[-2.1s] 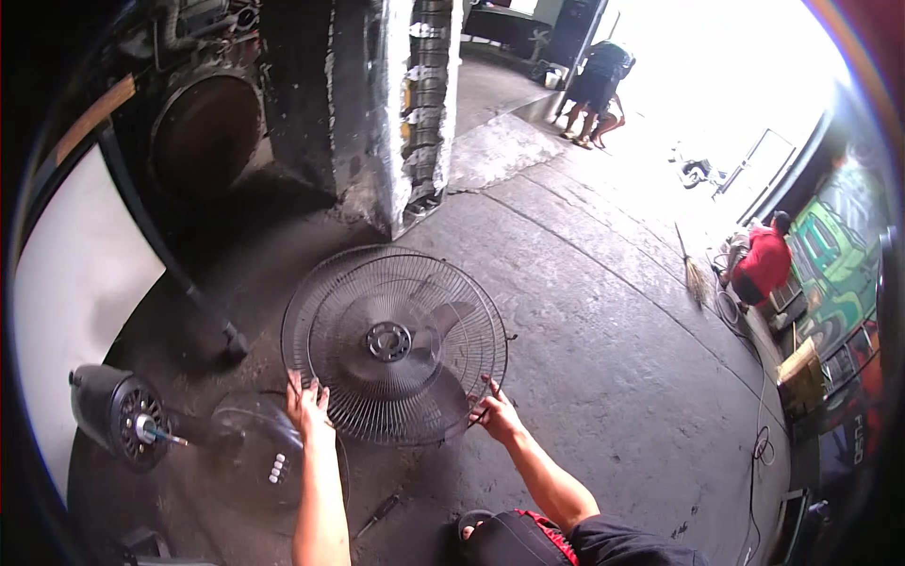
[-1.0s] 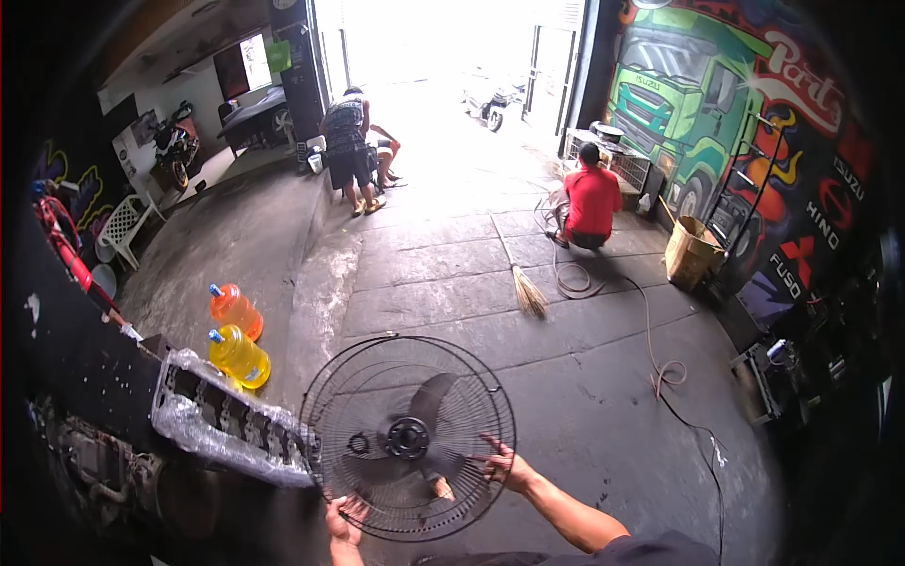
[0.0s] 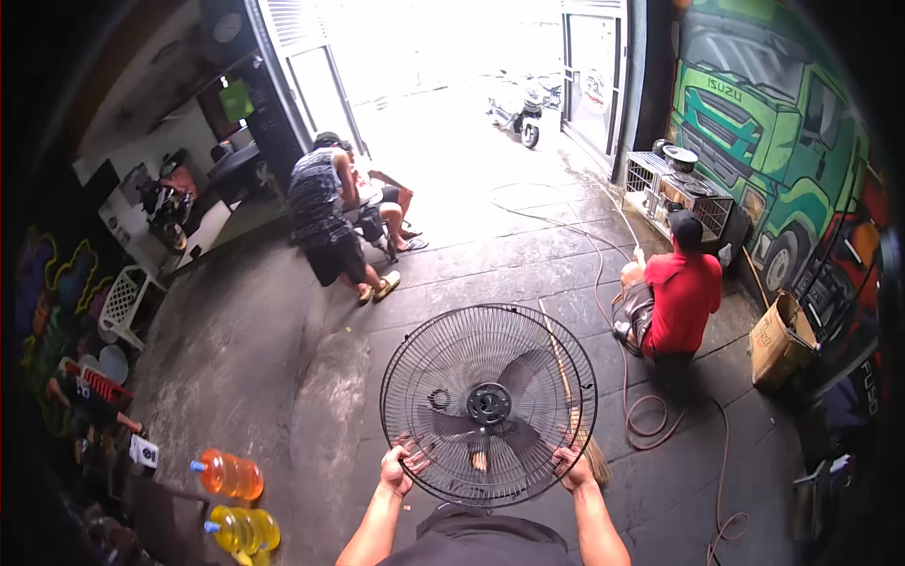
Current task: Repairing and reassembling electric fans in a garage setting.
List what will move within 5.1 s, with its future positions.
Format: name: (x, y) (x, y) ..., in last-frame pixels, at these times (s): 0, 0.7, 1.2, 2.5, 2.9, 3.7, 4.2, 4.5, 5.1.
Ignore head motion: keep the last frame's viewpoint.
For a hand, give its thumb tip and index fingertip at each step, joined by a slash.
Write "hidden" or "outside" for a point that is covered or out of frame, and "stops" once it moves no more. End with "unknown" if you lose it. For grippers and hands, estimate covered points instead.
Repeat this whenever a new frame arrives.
round wire fan guard with dark blades: (488, 405) (535, 218) (541, 168) (586, 218) stops
left hand: (403, 452)/(410, 434) (481, 240)/(482, 239) (506, 186)/(506, 186) (562, 224)/(558, 231) (528, 219)/(527, 221) (525, 190)/(520, 194) (509, 204)/(509, 208) (512, 211)/(508, 213) (536, 211)/(539, 210)
right hand: (555, 448)/(557, 427) (565, 267)/(569, 262) (581, 226)/(579, 232) (557, 212)/(561, 219) (564, 224)/(567, 228) (657, 281)/(666, 285) (614, 266)/(618, 270) (576, 262)/(578, 266) (490, 266)/(487, 271)

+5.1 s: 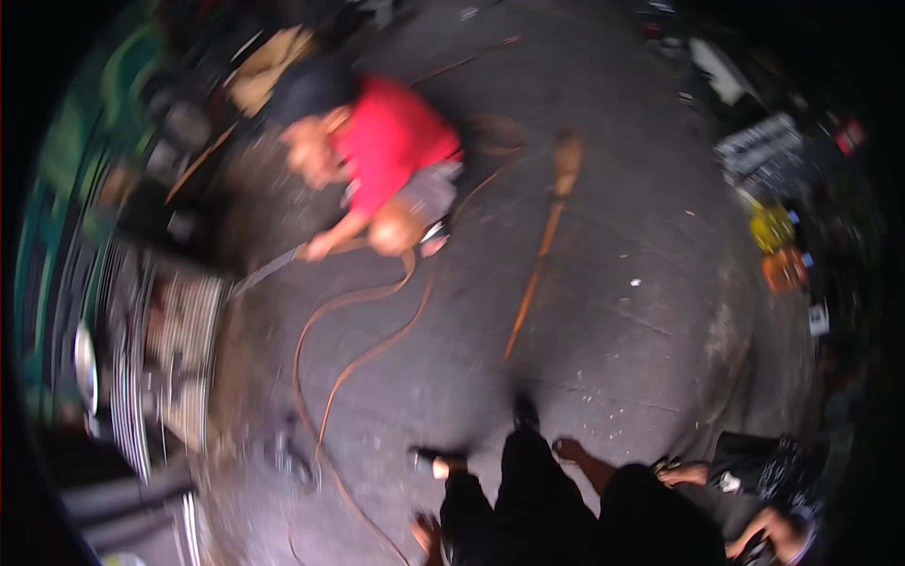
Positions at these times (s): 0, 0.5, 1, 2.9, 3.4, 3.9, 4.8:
left hand: (404, 510)/(393, 510) (434, 503)/(430, 512) outside (495, 53)/(494, 58) (507, 12)/(504, 15) outside outside
right hand: (542, 451)/(543, 449) (606, 432)/(607, 435) (456, 349)/(452, 346) (576, 143)/(576, 148) (621, 18)/(619, 21) (586, 66)/(587, 69) (620, 39)/(618, 40)

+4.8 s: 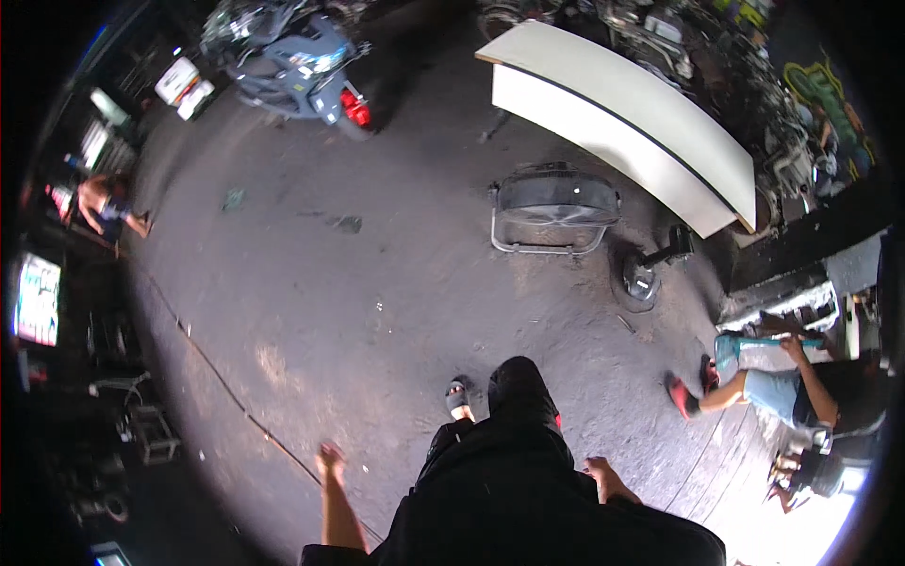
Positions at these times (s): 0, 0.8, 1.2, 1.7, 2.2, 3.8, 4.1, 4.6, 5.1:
large black Iwata floor fan: (554, 205) (563, 221) (568, 208) (556, 202) stops
black-handled screwdriver: (625, 323) (625, 323) (625, 323) (625, 323) (625, 323) (613, 264) stops
left hand: (337, 454)/(339, 457) (563, 229)/(577, 195) (560, 197)/(581, 169) (564, 189)/(574, 162) (567, 184)/(574, 160) (561, 162)/(562, 150) stops
right hand: (580, 460)/(579, 463) (548, 358)/(545, 367) (557, 311)/(561, 306) (572, 288)/(575, 278) (594, 300)/(597, 294) (611, 267)/(613, 262) stops

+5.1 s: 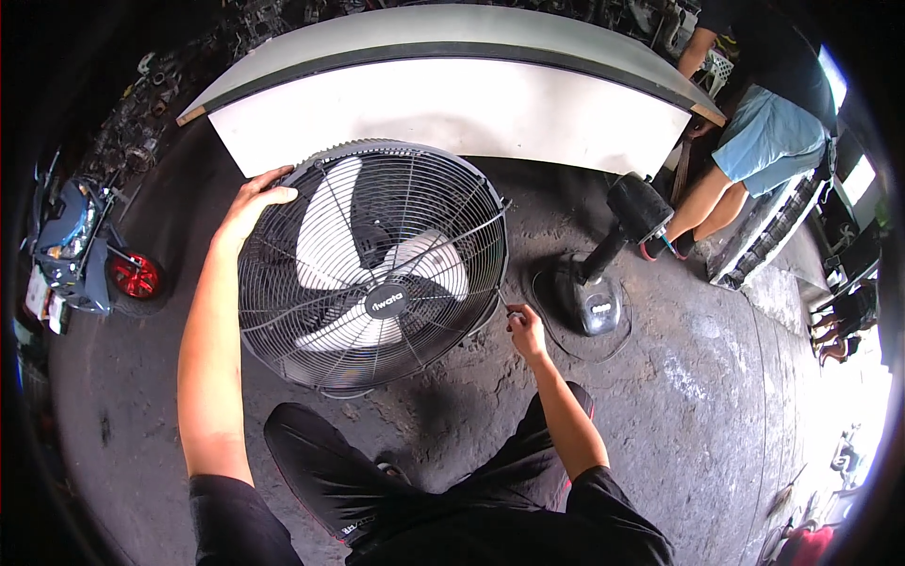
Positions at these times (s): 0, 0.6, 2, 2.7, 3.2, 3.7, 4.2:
left hand: (289, 194)/(292, 172) (294, 198)/(296, 170) (326, 205)/(318, 170) (295, 196)/(303, 166) (273, 196)/(284, 171) (290, 196)/(300, 168) (293, 203)/(296, 171)

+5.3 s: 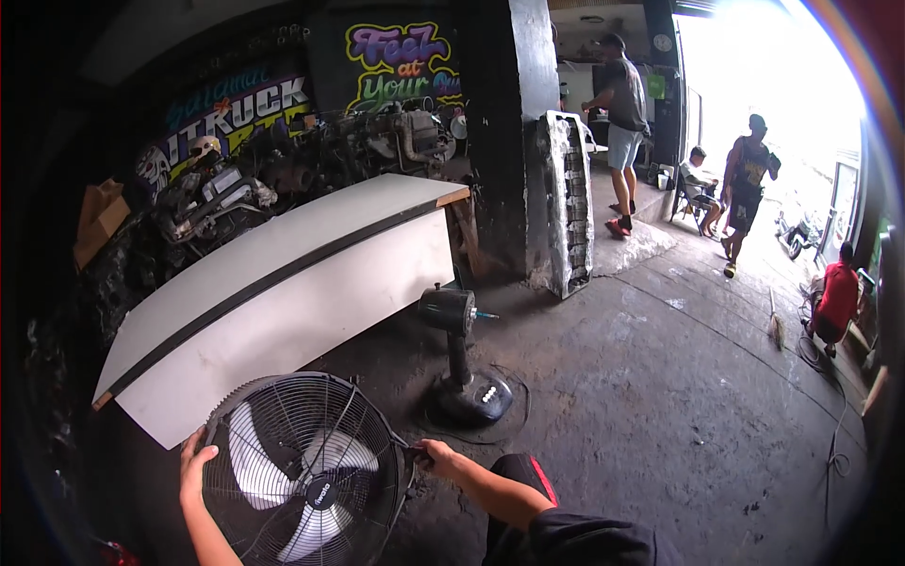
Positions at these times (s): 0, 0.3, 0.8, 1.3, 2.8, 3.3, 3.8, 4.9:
large black Iwata floor fan: (303, 473) (305, 477) (304, 497) stops
black-handled screwdriver: (413, 449) (410, 450) (415, 450) (423, 448) hidden (426, 440) hidden (433, 520)
left hand: (211, 453)/(203, 429) (209, 451)/(204, 429) (207, 471)/(204, 465) (414, 459)/(419, 456) (410, 421)/(411, 419) (402, 430)/(404, 426) (395, 440)/(404, 441) (444, 527)/(443, 522)
right hand: (414, 442)/(411, 451) (414, 447)/(411, 453) (416, 445)/(419, 455) (432, 456)/(427, 446) (443, 427)/(441, 413) (428, 442)/(434, 434) (447, 451)/(439, 436) (436, 525)/(434, 524)

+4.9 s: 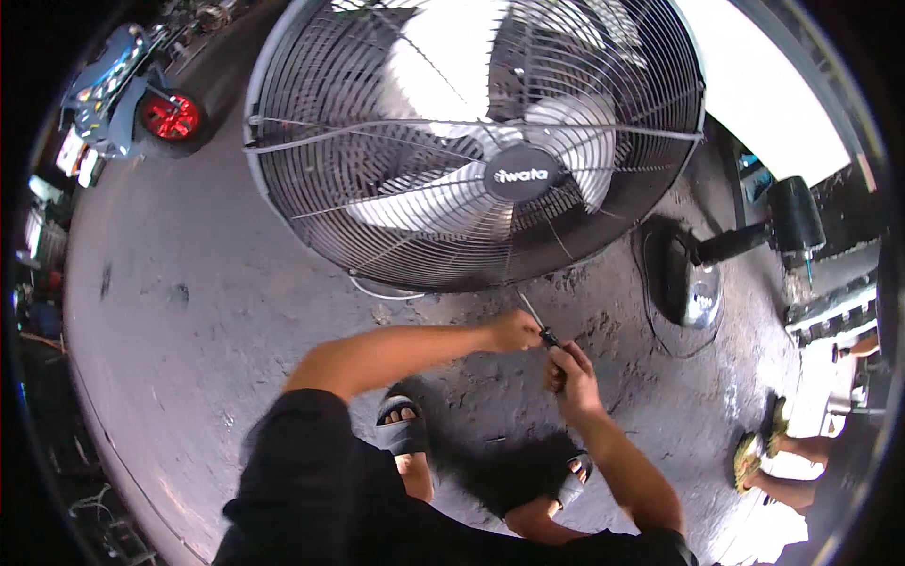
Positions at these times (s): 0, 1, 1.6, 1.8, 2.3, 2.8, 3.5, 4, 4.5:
black-handled screwdriver: (546, 334) (516, 327) (519, 321) (514, 322) (518, 325) (522, 324) (514, 328) stops
left hand: (538, 346)/(541, 338) (513, 308)/(511, 311) (513, 301)/(511, 310) (513, 297)/(511, 307) (513, 298)/(513, 304) (515, 294)/(515, 301) (509, 290)/(511, 297) (511, 289)/(512, 297) (517, 297)/(517, 302)
right hand: (553, 352)/(550, 346) (521, 340)/(519, 345) (521, 332)/(516, 327) (514, 336)/(526, 317) (516, 335)/(529, 327) (524, 333)/(532, 330) (529, 335)/(516, 336) stops

